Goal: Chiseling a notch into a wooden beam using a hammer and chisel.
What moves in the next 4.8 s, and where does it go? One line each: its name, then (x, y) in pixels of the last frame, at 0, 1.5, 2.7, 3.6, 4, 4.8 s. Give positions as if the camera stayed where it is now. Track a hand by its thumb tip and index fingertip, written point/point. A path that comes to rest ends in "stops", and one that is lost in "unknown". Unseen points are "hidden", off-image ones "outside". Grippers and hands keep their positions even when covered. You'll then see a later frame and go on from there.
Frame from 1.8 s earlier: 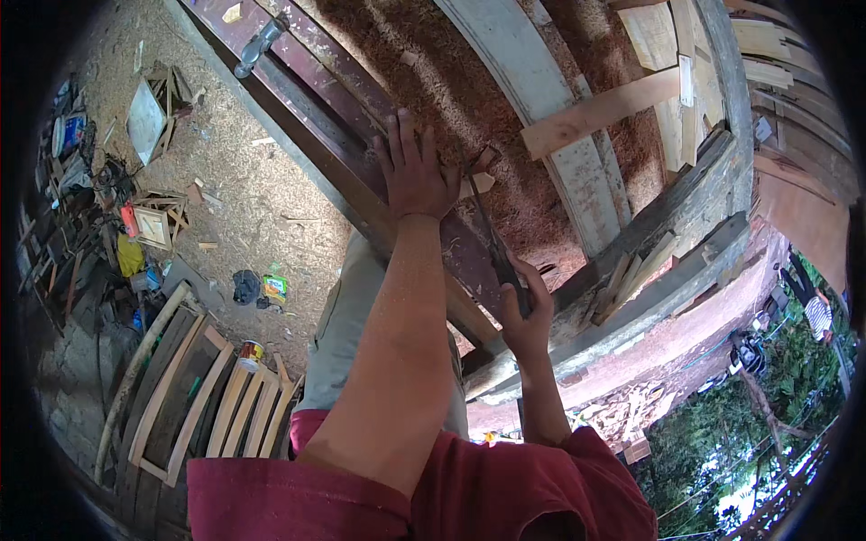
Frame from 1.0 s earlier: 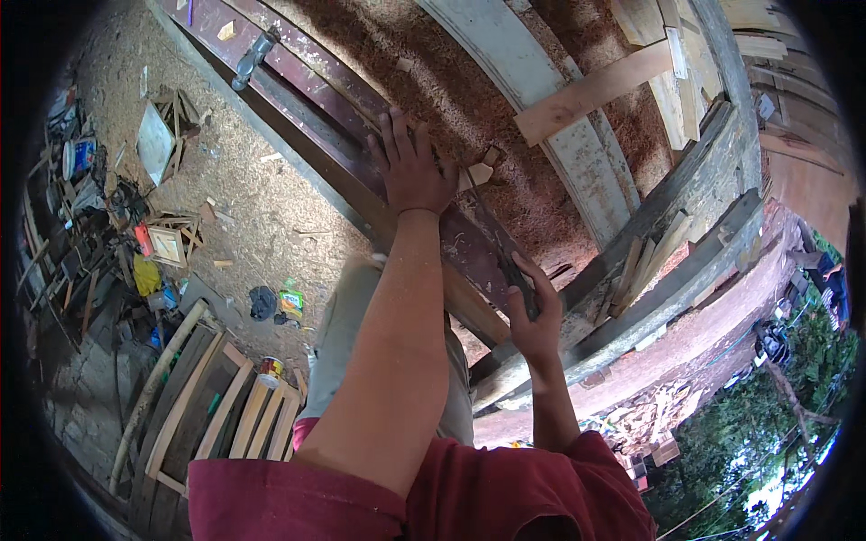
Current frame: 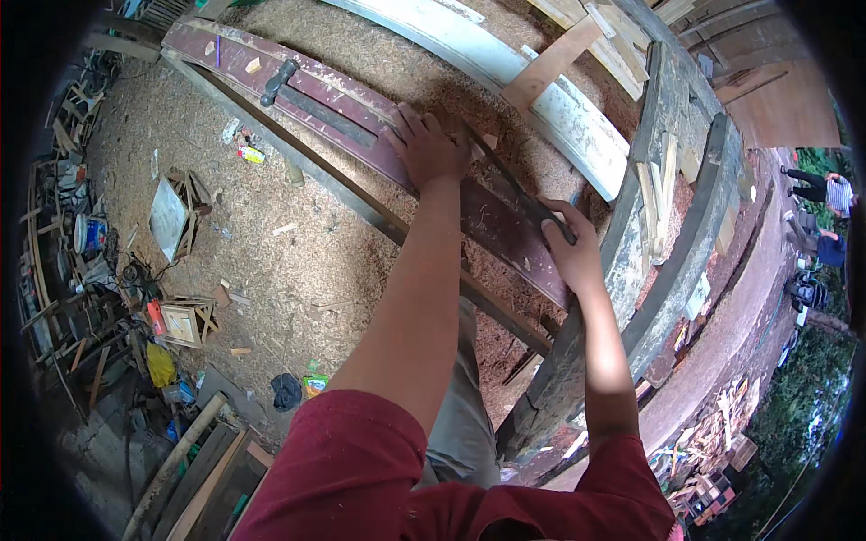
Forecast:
hand saw with dark handle: (518, 187) (521, 186) (499, 156) (514, 174) (515, 176) (496, 151)
small pale wood piece with pointed end: (474, 147) (459, 152) (462, 152) (458, 157) (461, 156) (474, 161)
left hand: (457, 130)/(423, 114) (438, 135)/(408, 117) (443, 138)/(418, 120) (436, 141)/(410, 123) (439, 138)/(412, 122) (452, 137)/(429, 116)
right hand: (544, 220)/(542, 198) (540, 221)/(537, 198) (516, 190)/(512, 169) (535, 213)/(533, 192) (534, 209)/(532, 195) (510, 182)/(512, 169)

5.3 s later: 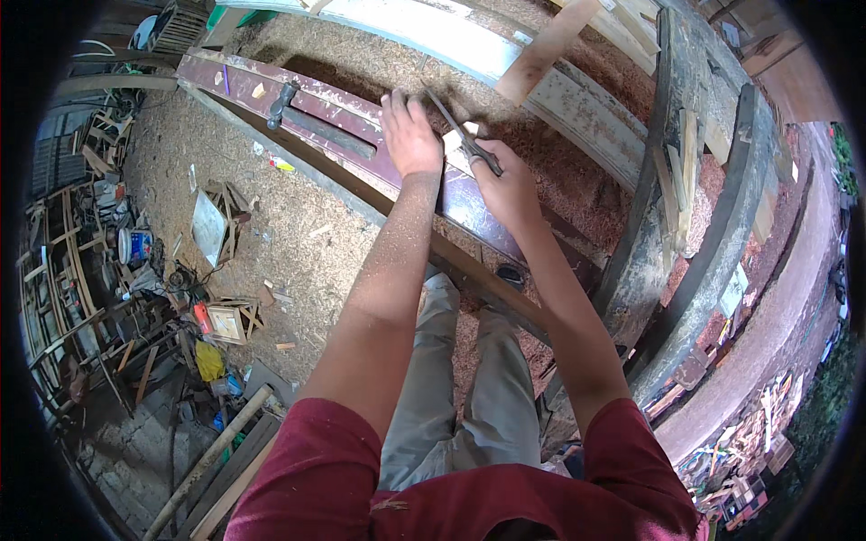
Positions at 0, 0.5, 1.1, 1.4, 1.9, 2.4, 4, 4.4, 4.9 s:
hand saw with dark handle: (461, 133) (463, 138) (481, 176) (480, 173) (475, 173) (481, 193) (486, 171) stops
small pale wood piece with pointed end: (452, 139) (452, 141) (452, 150) (456, 155) (461, 158) (459, 160) stops
left hand: (423, 119)/(418, 100) (420, 113)/(393, 105) (420, 121)/(392, 109) (428, 126)/(402, 106) (430, 129)/(412, 113) (428, 132)/(412, 119) (422, 134)/(411, 123) (419, 128)/(397, 106) (418, 126)/(397, 110)
right hand: (473, 162)/(477, 147) (482, 181)/(484, 161) (495, 208)/(494, 179) (499, 216)/(500, 188) (492, 213)/(494, 192) (492, 225)/(495, 210) (515, 214)/(518, 188) (508, 214)/(510, 193) (504, 215)/(507, 188)

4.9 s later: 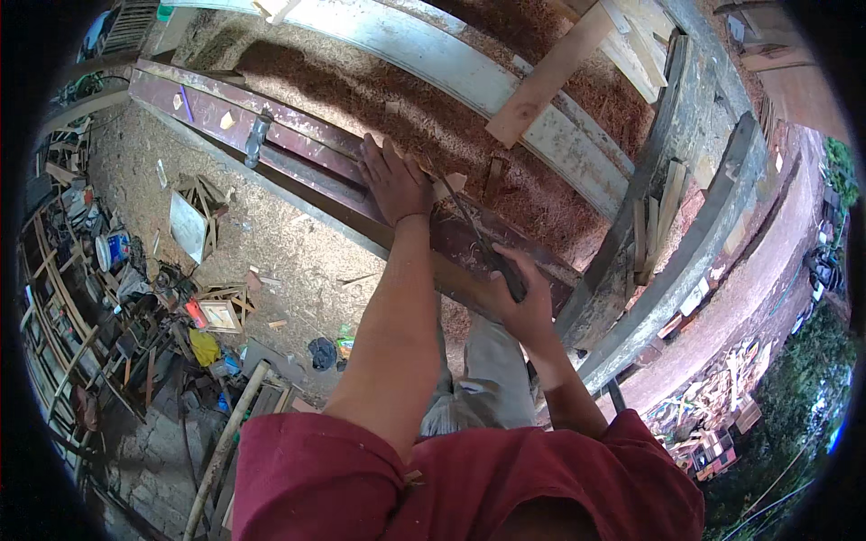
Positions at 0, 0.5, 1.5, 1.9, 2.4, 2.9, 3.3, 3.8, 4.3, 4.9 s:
hand saw with dark handle: (476, 231) (472, 238) (467, 238) (470, 236) (459, 218) (462, 240) (465, 246) (459, 215) (459, 234) (456, 217)
left hand: (405, 153)/(381, 135) (407, 156)/(387, 139) (404, 160)/(388, 143) (406, 159)/(391, 145) (410, 157)/(397, 142) stops
right hand: (492, 274)/(496, 245) (486, 276)/(492, 249) (484, 281)/(485, 256) (484, 281)/(486, 256) (475, 261)/(481, 236) (477, 284)/(482, 257) (476, 289)/(482, 264) (474, 264)/(480, 238) (473, 277)/(478, 251) (469, 264)/(476, 239)

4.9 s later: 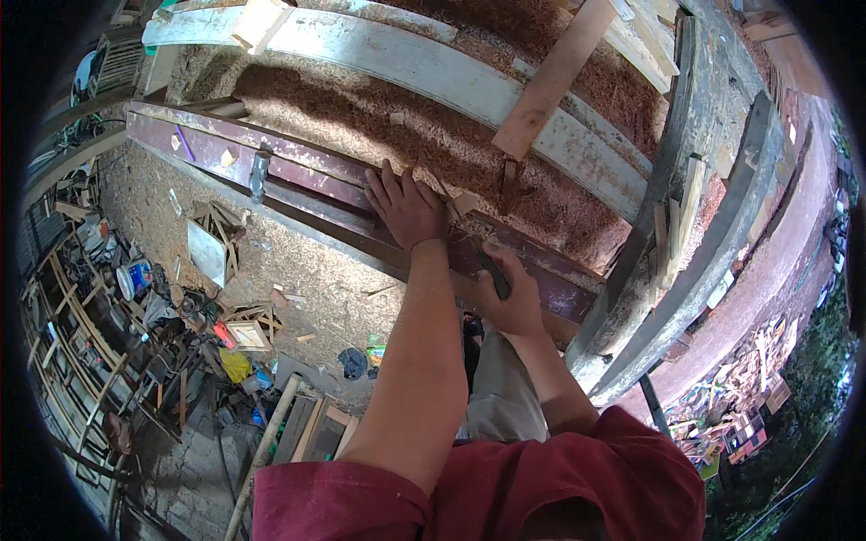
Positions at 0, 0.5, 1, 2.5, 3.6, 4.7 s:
hand saw with dark handle: (470, 239) (485, 271) (471, 241) (556, 280) (552, 170) (554, 162)
small pale wood piece with pointed end: (453, 210) (448, 210) (452, 205) (447, 204) (452, 205) (407, 176)
left hand: (416, 183)/(404, 170) (413, 183)/(399, 168) (416, 180)/(405, 167) (408, 179)/(393, 167) (437, 190)/(428, 176) (379, 156)/(377, 137)
right hand: (487, 287)/(492, 259) (498, 307)/(501, 281) (491, 284)/(495, 260) (546, 306)/(561, 281) (514, 218)/(533, 194) (513, 217)/(532, 194)

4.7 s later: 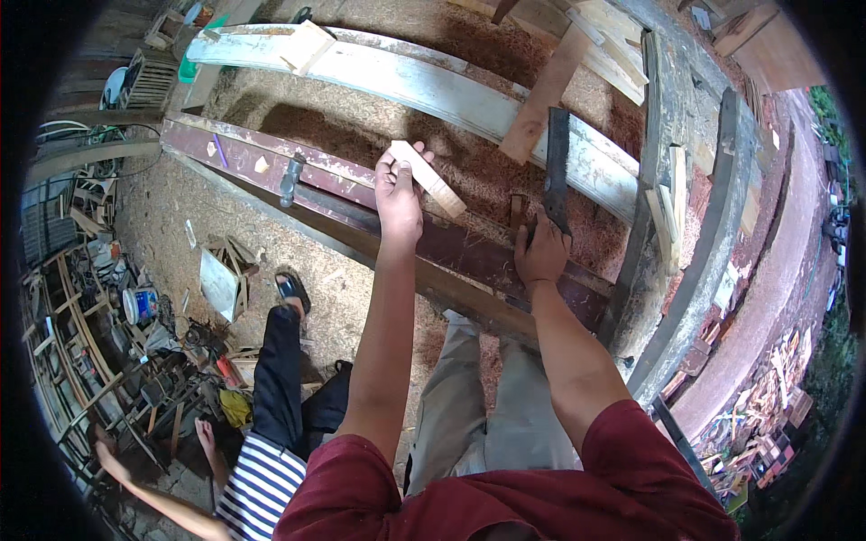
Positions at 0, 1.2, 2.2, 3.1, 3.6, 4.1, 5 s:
hand saw with dark handle: (556, 173) (553, 175) (558, 186) (511, 246) (501, 247) stops
small pale wood piece with pointed end: (429, 180) (447, 191) (466, 219) (471, 223) stops
left hand: (405, 160)/(404, 145) (448, 203)/(445, 183) (472, 231)/(457, 206) (472, 228)/(467, 223) (471, 230)/(461, 232) stops
right hand: (524, 227)/(540, 206) (524, 227)/(540, 202) (537, 230)/(559, 206) (528, 294)/(537, 268) (521, 293)/(529, 270) stops

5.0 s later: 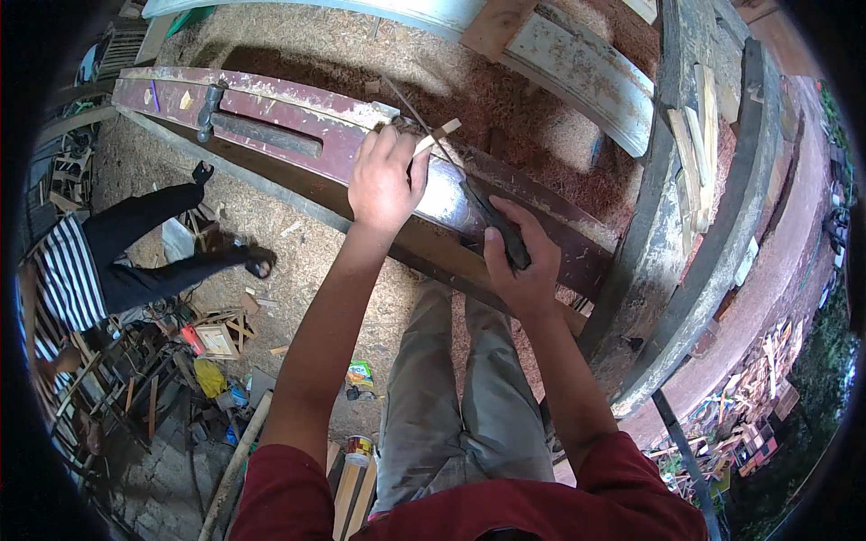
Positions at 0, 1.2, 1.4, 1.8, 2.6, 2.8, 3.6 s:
hand saw with dark handle: (459, 172) (459, 171) (462, 171) (461, 168) (496, 156) (496, 150) (485, 164)
small pale wood piece with pointed end: (430, 139) (434, 140) (433, 138) (434, 138) (421, 132) (424, 127) (411, 132)
left hand: (423, 152)/(409, 149) (425, 155)/(411, 153) (424, 154)/(411, 152) (428, 149)/(411, 152) (424, 137)/(407, 116) (423, 141)/(410, 127) (393, 122)/(371, 90)
right hand: (488, 231)/(498, 199) (491, 235)/(498, 202) (494, 236)/(502, 204) (494, 234)/(501, 203) (532, 227)/(542, 192) (536, 225)/(544, 190) (543, 217)/(550, 220)

